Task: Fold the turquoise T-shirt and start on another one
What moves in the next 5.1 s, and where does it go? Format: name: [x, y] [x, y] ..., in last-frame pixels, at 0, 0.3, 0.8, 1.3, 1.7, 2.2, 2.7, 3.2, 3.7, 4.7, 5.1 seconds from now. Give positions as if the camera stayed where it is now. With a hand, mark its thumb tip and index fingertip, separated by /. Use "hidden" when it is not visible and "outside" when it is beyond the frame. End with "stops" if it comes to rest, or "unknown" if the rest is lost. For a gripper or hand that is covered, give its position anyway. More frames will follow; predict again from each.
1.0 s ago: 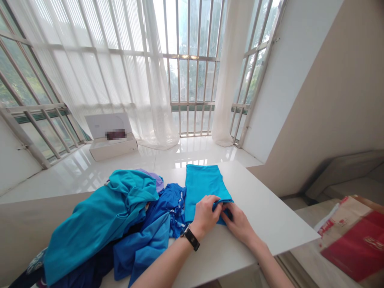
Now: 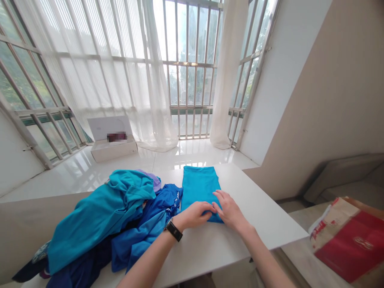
turquoise T-shirt with white logo: [201, 190] [202, 190] [202, 184] [203, 184] [202, 184] [202, 184] [202, 183] [204, 188] [204, 189] stops
left hand: [212, 216]/[217, 216] [208, 218]/[207, 200] [212, 209]/[208, 193] [205, 213]/[203, 204] [203, 205]/[202, 205] [206, 213]/[204, 200] [196, 201]/[198, 202] [193, 191]/[193, 196] [193, 196]/[184, 197] [188, 191]/[186, 194] [188, 192]/[188, 193]
right hand: [216, 203]/[213, 196] [211, 208]/[212, 196] [213, 198]/[211, 188] [207, 202]/[205, 191] [206, 207]/[203, 196] [220, 202]/[211, 194] [222, 198]/[216, 194] [222, 191]/[223, 197] [221, 192]/[225, 199] [222, 194]/[223, 196] [222, 192]/[223, 193]

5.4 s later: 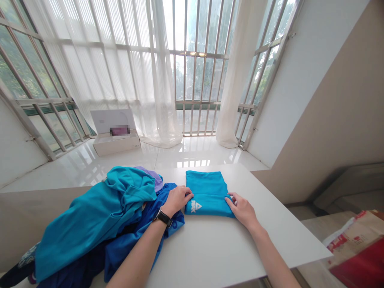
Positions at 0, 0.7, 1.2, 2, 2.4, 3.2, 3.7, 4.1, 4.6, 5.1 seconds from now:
turquoise T-shirt with white logo: [208, 194] [208, 195] [209, 194] [210, 193] [220, 199] [216, 199] [215, 195] [219, 199] stops
left hand: [193, 194]/[192, 197] [193, 195]/[190, 198] [207, 203]/[209, 195] [212, 212]/[211, 198] [216, 216]/[216, 204] [225, 239]/[227, 214] [216, 221]/[215, 205] [212, 225]/[210, 214] [208, 211]/[207, 213] [211, 223]/[207, 212]
right hand: [227, 198]/[227, 196] [228, 198]/[231, 204] [228, 197]/[231, 196] [226, 201]/[219, 191] [224, 208]/[232, 196] [236, 205]/[238, 191] [226, 222]/[220, 209] [242, 230]/[236, 215] [223, 221]/[218, 207] [242, 215]/[233, 207]

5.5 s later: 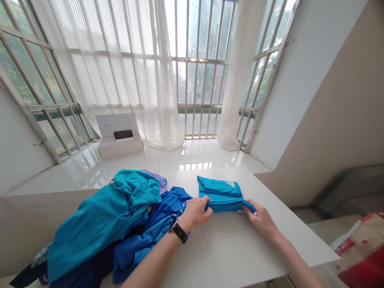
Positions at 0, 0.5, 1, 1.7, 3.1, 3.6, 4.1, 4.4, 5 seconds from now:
turquoise T-shirt with white logo: [221, 196] [223, 202] [223, 202] [223, 203] [220, 200] stops
left hand: [207, 208]/[209, 204] [207, 196]/[203, 204] [207, 199]/[204, 200] [207, 199]/[201, 203] [220, 220]/[213, 200] [194, 197]/[202, 196] [200, 201]/[200, 199] [201, 202]/[201, 200] [204, 203]/[207, 202]
right hand: [241, 205]/[240, 205] [243, 205]/[248, 215] [242, 204]/[248, 213] [245, 204]/[247, 209] [232, 212]/[230, 214] [211, 208]/[210, 212] [217, 202]/[217, 201] [216, 204]/[216, 200] [209, 208]/[206, 198]

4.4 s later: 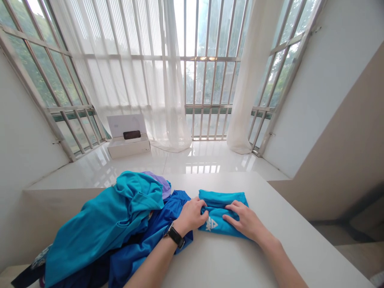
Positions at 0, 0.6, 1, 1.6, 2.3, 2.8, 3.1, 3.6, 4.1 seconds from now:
left hand: [207, 212]/[207, 209] [210, 214]/[214, 212] [206, 209]/[208, 209] [205, 206]/[205, 209] [204, 213]/[203, 212] [208, 220]/[203, 209] [205, 207]/[202, 203] [206, 206]/[205, 202] [204, 209]/[203, 203]
right hand: [224, 215]/[224, 210] [215, 220]/[212, 208] [227, 213]/[236, 220] [233, 206]/[239, 218] [233, 213]/[241, 225] [235, 217]/[241, 225] [235, 208]/[239, 216] [235, 208]/[240, 216] [238, 211]/[244, 215]

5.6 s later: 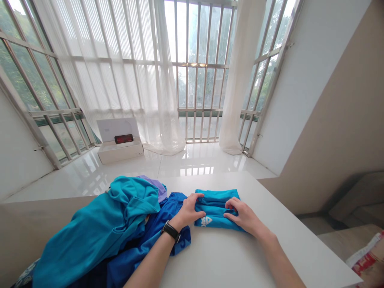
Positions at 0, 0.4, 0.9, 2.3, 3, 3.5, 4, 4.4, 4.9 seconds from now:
turquoise T-shirt with white logo: [218, 209] [218, 209] [218, 209] [221, 210] [219, 212] [220, 213] [227, 233] [233, 284] [238, 283]
left hand: [204, 214]/[205, 196] [204, 214]/[202, 204] [205, 214]/[205, 208] [223, 204]/[220, 193] [219, 206]/[209, 192] [224, 207]/[218, 194] [264, 277]/[243, 223] outside/[256, 271] [212, 235]/[245, 255]
right hand: [227, 213]/[228, 211] [225, 212]/[226, 211] [225, 210]/[225, 208] [227, 205]/[231, 212] [223, 203]/[230, 193] [224, 205]/[230, 195] [247, 223]/[246, 213] [286, 271]/[275, 249] outside/[241, 262]

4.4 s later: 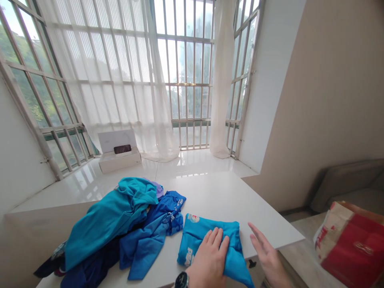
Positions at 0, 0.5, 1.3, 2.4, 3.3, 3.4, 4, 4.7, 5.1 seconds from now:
turquoise T-shirt with white logo: [213, 247] [214, 239] [217, 219] [220, 221] stops
left hand: [230, 274]/[229, 237] [195, 207]/[218, 221] [207, 200]/[213, 203] [210, 201]/[202, 190] [203, 197]/[199, 190] [203, 194]/[201, 190] [209, 202]/[205, 199] [210, 196]/[209, 194] [210, 194]/[210, 193]
right hand: [250, 234]/[247, 224] [233, 243]/[219, 232] [226, 218]/[222, 220] [225, 207]/[225, 199] [215, 215]/[228, 204] [211, 219]/[226, 207] [210, 221]/[225, 210] [208, 221]/[225, 209] [203, 229]/[223, 213]

